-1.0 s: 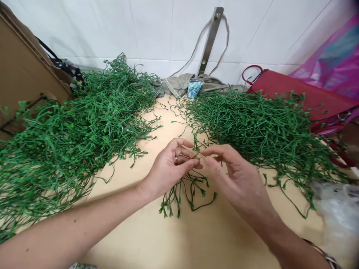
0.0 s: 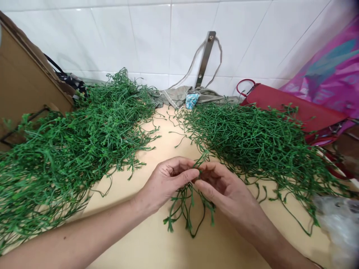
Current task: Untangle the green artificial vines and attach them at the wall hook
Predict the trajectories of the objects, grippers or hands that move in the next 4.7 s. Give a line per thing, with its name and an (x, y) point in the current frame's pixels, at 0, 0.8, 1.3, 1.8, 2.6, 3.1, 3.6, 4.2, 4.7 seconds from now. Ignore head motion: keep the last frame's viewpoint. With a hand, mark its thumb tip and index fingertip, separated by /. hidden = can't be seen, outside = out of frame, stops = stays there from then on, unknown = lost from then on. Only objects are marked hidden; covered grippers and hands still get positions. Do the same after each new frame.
green artificial vine sprig: (190, 187) (191, 192) (201, 194) (205, 203) (199, 203) (190, 195) (202, 176) (204, 173) (185, 158)
left hand: (201, 171)/(196, 169) (206, 174)/(196, 172) (203, 169)/(193, 173) (203, 173)/(190, 177) (198, 162)/(189, 174) (191, 158)/(186, 166) (183, 149)/(184, 153) (206, 171)/(211, 171) (184, 149)/(186, 154)
right hand: (197, 176)/(196, 172) (203, 174)/(202, 176) (205, 180)/(201, 182) (215, 180)/(215, 180) (198, 185)/(189, 190) (209, 190)/(189, 195) (264, 148)/(249, 131) (205, 166)/(203, 164) unknown

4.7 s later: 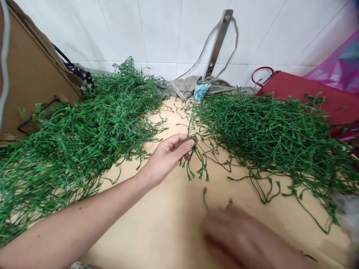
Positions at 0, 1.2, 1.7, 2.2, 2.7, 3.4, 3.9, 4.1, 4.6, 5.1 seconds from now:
green artificial vine sprig: (194, 149) (209, 173) (202, 168) (200, 175) (204, 173) (172, 146) (201, 160) (203, 164) (207, 168) (216, 179)
left hand: (194, 141)/(195, 146) (212, 167)/(205, 169) (208, 168)/(202, 170) (211, 167)/(200, 174) (211, 166)/(206, 168) (178, 130)/(174, 134) (201, 149)/(197, 150) (208, 154)/(199, 155) (216, 168)/(204, 163) (221, 169)/(203, 166)

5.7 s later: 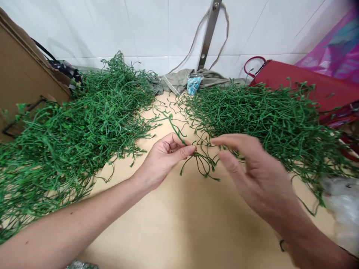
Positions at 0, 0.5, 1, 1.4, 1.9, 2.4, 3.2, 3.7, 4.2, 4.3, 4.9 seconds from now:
green artificial vine sprig: (190, 146) (189, 149) (169, 129) (182, 139) (169, 130) (192, 145) (185, 149) (167, 134) hidden hidden hidden
left hand: (198, 148)/(184, 150) (200, 151)/(188, 152) (190, 135)/(181, 137) (200, 147)/(190, 146) (182, 129)/(169, 135) (206, 156)/(192, 156) (206, 163)/(191, 161) (175, 150)/(167, 148) (155, 80)/(157, 95) (172, 96)/(172, 100) (146, 121)/(140, 120)
right hand: (221, 153)/(215, 144) (206, 166)/(201, 167) (220, 148)/(219, 146) (204, 156)/(200, 153) (208, 161)/(205, 171) (198, 166)/(207, 181) (198, 169)/(203, 184) (206, 193)/(207, 208) (196, 174)/(183, 168) (192, 181)/(177, 180) (188, 189)/(175, 195)

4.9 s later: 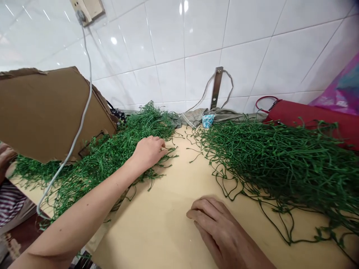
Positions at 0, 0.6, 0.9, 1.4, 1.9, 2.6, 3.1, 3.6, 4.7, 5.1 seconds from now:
tangled green artificial vine bunch: (160, 149) (75, 32) outside (222, 67) (351, 19) (232, 78) (220, 94) (233, 96) (210, 105) (211, 104)
left hand: (167, 151)/(163, 149) (49, 11)/(49, 2) outside (202, 56)/(204, 56) (163, 116)/(163, 112) (214, 83)/(209, 100) (220, 83)/(206, 102) (222, 88)/(218, 92) (207, 91)/(206, 97) (209, 92)/(208, 94)
right hand: (201, 221)/(189, 224) (199, 223)/(188, 227) (200, 155)/(196, 146) (211, 63)/(215, 81) outside (256, 52)/(263, 55) (212, 85)/(213, 94) (221, 81)/(224, 86) (221, 82)/(216, 83) (213, 79)/(215, 82)

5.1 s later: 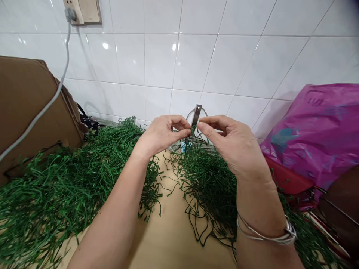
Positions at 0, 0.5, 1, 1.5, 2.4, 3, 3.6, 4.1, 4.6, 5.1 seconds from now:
tangled green artificial vine bunch: (192, 143) (196, 148) (198, 148) (195, 145) (198, 147) (196, 148) (193, 149) (196, 153) stops
left hand: (191, 132)/(190, 133) (194, 137)/(194, 141) (196, 134)/(195, 138) (191, 133)/(189, 135) (197, 135)/(195, 138) (194, 134)/(192, 139) (190, 133)/(191, 137) (198, 140)/(193, 142) (197, 139)/(195, 143) (197, 141)/(196, 145)
right hand: (197, 124)/(197, 125) (202, 131)/(198, 134) (220, 124)/(217, 123) (209, 128)/(207, 128) (200, 137)/(197, 139) (202, 137)/(196, 137) (192, 137)/(192, 136) (203, 141)/(197, 143) (203, 135)/(200, 141) (203, 139)/(201, 142)

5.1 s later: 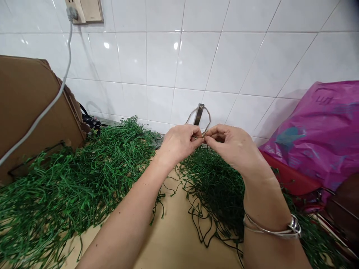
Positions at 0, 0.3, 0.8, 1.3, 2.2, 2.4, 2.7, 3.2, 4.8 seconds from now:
tangled green artificial vine bunch: (203, 152) (202, 150) (204, 150) (206, 151) (219, 153) (212, 148) (213, 144) (214, 138) (216, 141)
left hand: (201, 140)/(200, 144) (202, 136)/(200, 142) (205, 133)/(201, 138) (206, 137)/(201, 142) (218, 131)/(215, 138) (212, 132)/(208, 135) (211, 128)/(208, 133) (214, 132)/(208, 133) (214, 127)/(202, 129)
right hand: (207, 139)/(205, 141) (208, 132)/(204, 134) (246, 135)/(245, 138) (210, 135)/(208, 139) (258, 139)/(253, 144) (250, 138)/(249, 132) (222, 127)/(209, 133) (218, 132)/(210, 138) (257, 143)/(251, 138)

